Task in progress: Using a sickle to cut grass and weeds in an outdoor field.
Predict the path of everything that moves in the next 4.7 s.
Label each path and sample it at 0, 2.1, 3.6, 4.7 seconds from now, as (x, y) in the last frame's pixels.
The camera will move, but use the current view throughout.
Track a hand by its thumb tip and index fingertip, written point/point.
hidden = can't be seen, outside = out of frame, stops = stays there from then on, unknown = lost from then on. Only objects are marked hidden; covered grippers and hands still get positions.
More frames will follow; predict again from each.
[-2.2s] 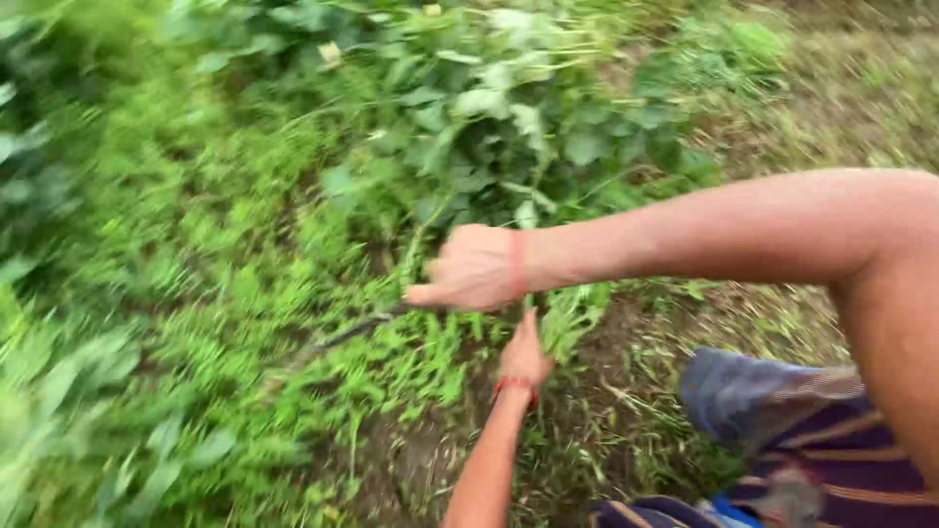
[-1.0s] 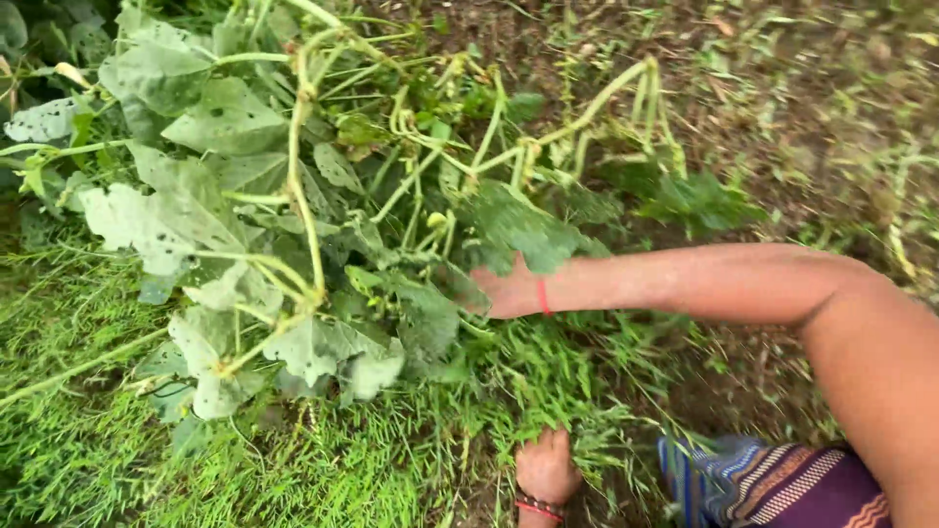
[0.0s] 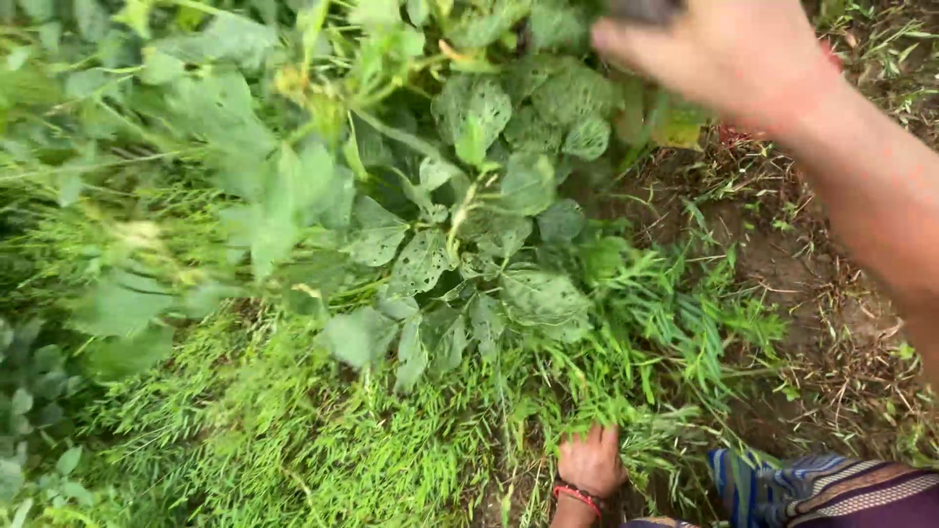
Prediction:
sickle with wooden handle: (634, 7) hidden (625, 185) (625, 185)
broad-leaved bean vine: (389, 176) hidden (275, 189) (275, 189)
left hand: (612, 455)/(608, 428) (573, 412)/(565, 387) (538, 355)/(525, 323) (695, 393)/(700, 364)

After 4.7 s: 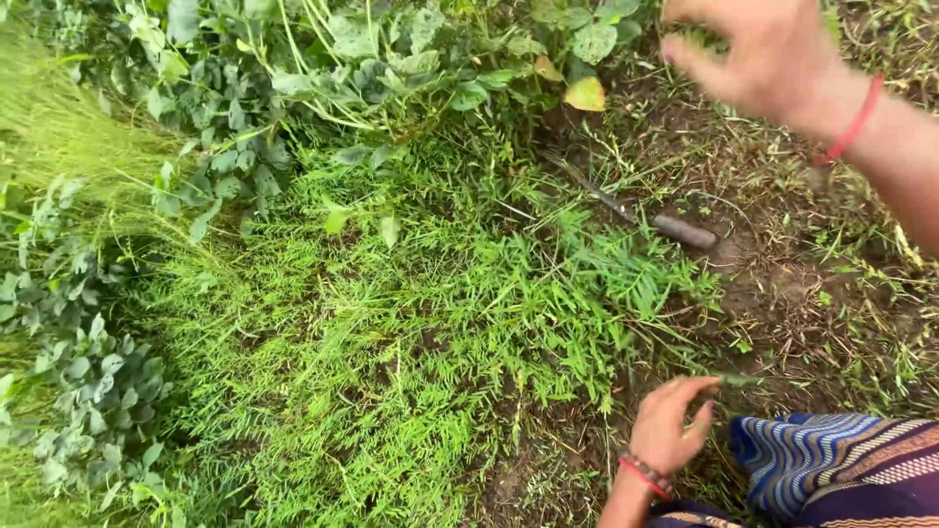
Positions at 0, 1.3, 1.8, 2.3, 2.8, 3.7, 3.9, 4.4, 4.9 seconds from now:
sickle with wooden handle: (624, 211) (584, 209) (604, 231) (786, 324) (690, 333) (721, 256) (720, 276) (716, 284) (712, 292)
bunch of grass and weeds: hidden hidden hidden (635, 314) (627, 308) (698, 318) (658, 298) (628, 259) (624, 314)
left hand: (708, 407)/(713, 380) (652, 356)/(656, 339) (578, 310)/(580, 286) (696, 367)/(673, 344) (667, 314)/(628, 310) (704, 331)/(706, 310) (684, 300)/(647, 280) (653, 254)/(657, 256) (621, 308)/(631, 315)

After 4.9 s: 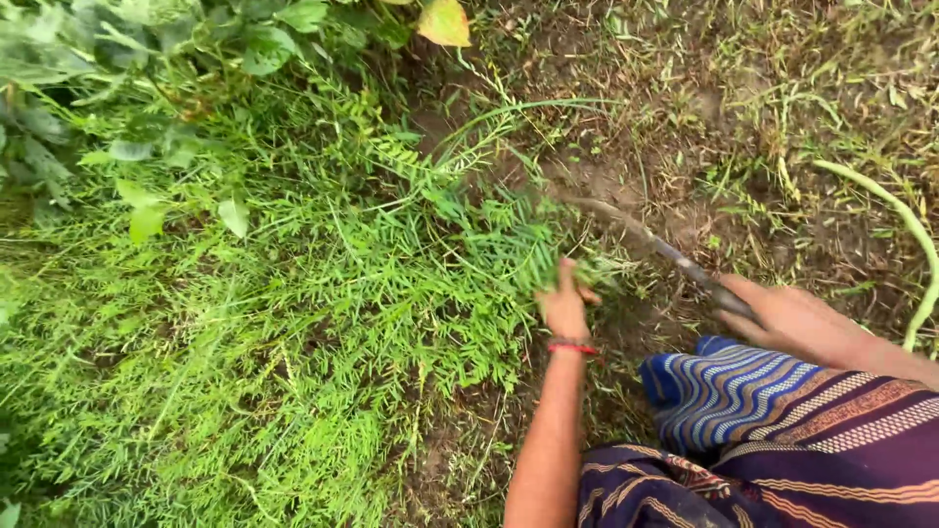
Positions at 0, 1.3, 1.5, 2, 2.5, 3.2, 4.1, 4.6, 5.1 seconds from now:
sickle with wooden handle: (668, 249) (731, 344) (723, 318) (663, 206) (657, 313) (691, 273) (642, 324) (619, 346) (650, 362)
bunch of grass and weeds: (572, 271) (609, 309) (605, 332) (574, 240) (583, 243) (506, 399) (614, 388) (535, 331) (578, 402)
left hand: (569, 264)/(579, 272) (608, 296)/(599, 296) (610, 330)/(609, 331) (599, 245)/(542, 227) (595, 243)/(590, 271) (504, 409)/(514, 444) (646, 401)/(590, 379) (553, 325)/(548, 348) (594, 398)/(598, 420)
right hand: (728, 326)/(725, 288) (786, 399)/(778, 376) (796, 395)/(786, 360) (701, 263)/(710, 246) (690, 346)/(695, 324) (765, 379)/(761, 334) (704, 355)/(699, 344) (681, 382)/(666, 362) (737, 396)/(721, 381)

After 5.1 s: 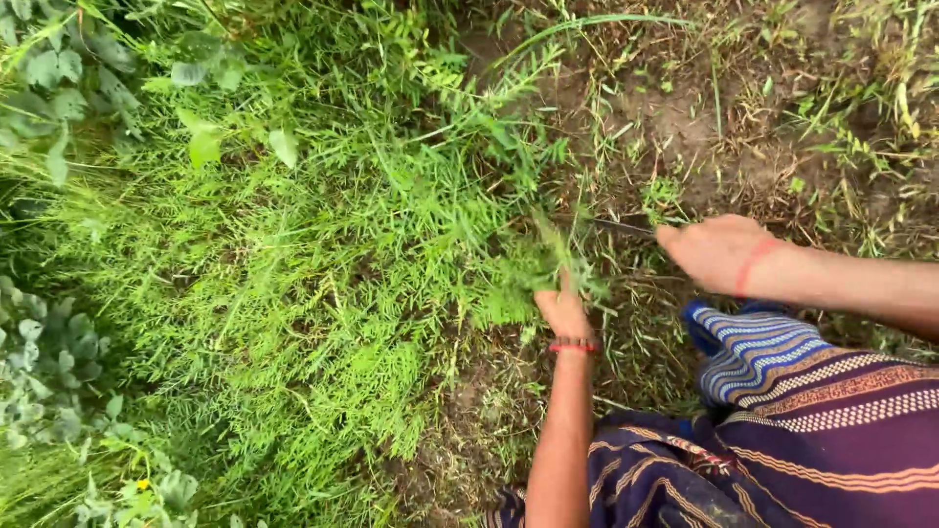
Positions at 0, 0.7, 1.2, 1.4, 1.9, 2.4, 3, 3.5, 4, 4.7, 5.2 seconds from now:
sickle with wooden handle: (619, 227) (745, 282) (596, 239) (594, 248) (607, 266) (670, 246) (710, 268) (701, 253) (647, 240) (677, 286) (650, 190)
bunch of grass and weeds: (550, 271) (510, 249) (511, 276) (509, 251) (519, 229) (541, 300) (613, 279) (615, 254) (596, 238) (549, 253) (565, 203)
left hand: (566, 267)/(569, 287) (542, 261)/(529, 254) (539, 272)/(523, 284) (542, 250)/(494, 255) (546, 238)/(525, 240) (553, 307)/(545, 295) (598, 295)/(587, 265) (599, 285)/(587, 248) (614, 229)/(607, 227) (557, 243)/(544, 228) (598, 208)/(555, 181)
right hand: (701, 256)/(688, 243) (821, 339)/(810, 323) (666, 268)/(649, 251) (650, 275)/(638, 263) (664, 295)/(656, 288) (754, 305)/(737, 280) (789, 335)/(783, 316) (759, 303)/(749, 289) (711, 297)/(702, 278) (728, 296)/(722, 276) (721, 243)/(712, 224)

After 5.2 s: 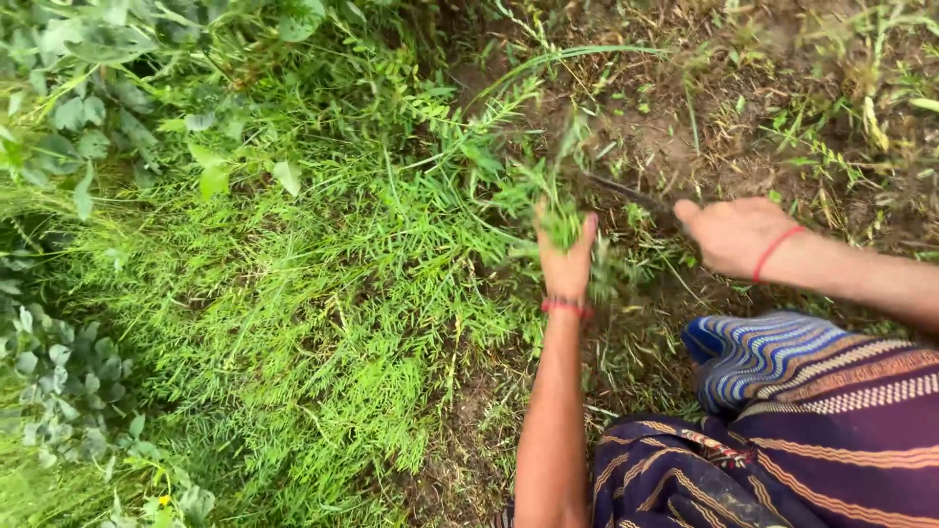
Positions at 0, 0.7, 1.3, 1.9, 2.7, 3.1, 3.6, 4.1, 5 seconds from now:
sickle with wooden handle: (638, 198) (653, 295) (626, 290) (730, 272) (669, 261) (750, 326) (660, 279) (659, 313) (651, 328)
bunch of grass and weeds: (560, 220) (582, 380) (677, 378) (495, 399) (609, 272) (659, 306) (589, 315) (590, 296) (585, 338)
left hand: (591, 221)/(549, 201) (603, 385)/(600, 377) (691, 378)/(693, 365) (480, 387)/(503, 391) (657, 259)/(590, 258) (667, 310)/(656, 305) (620, 308)/(573, 306) (616, 288)/(609, 287) (613, 340)/(589, 321)
right hand: (714, 239)/(703, 222) (765, 309)/(716, 286) (742, 316)/(707, 289) (825, 291)/(813, 272) (735, 270)/(723, 259) (862, 365)/(842, 342) (741, 297)/(727, 281) (730, 343)/(715, 328) (719, 341)/(701, 325)

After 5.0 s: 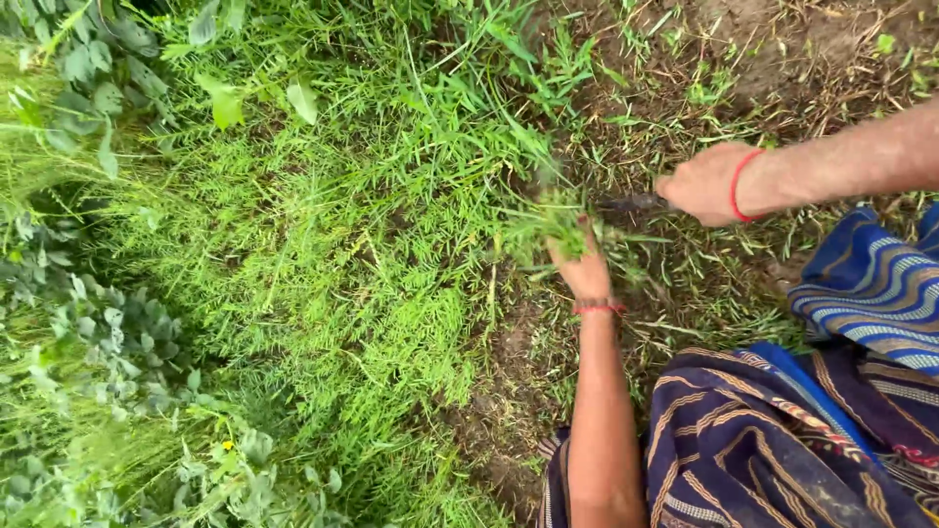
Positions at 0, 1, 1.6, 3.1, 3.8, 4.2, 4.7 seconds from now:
sickle with wooden handle: (628, 202) (761, 178) (592, 201) (660, 248) (633, 181) (648, 232) (721, 258)
bunch of grass and weeds: (560, 227) (600, 224) (545, 237) (535, 232) (564, 239) (538, 250) (558, 246)
left hand: (590, 224)/(564, 209) (616, 213)/(626, 207) (574, 236)/(520, 230) (548, 231)/(533, 226) (586, 263)/(539, 235) (561, 256)/(552, 244) (584, 246)/(574, 236)
right hand: (700, 202)/(681, 190) (835, 168)/(816, 158) (668, 208)/(656, 201) (745, 261)/(709, 247) (732, 192)/(701, 175) (749, 243)/(716, 234) (825, 260)/(792, 250)

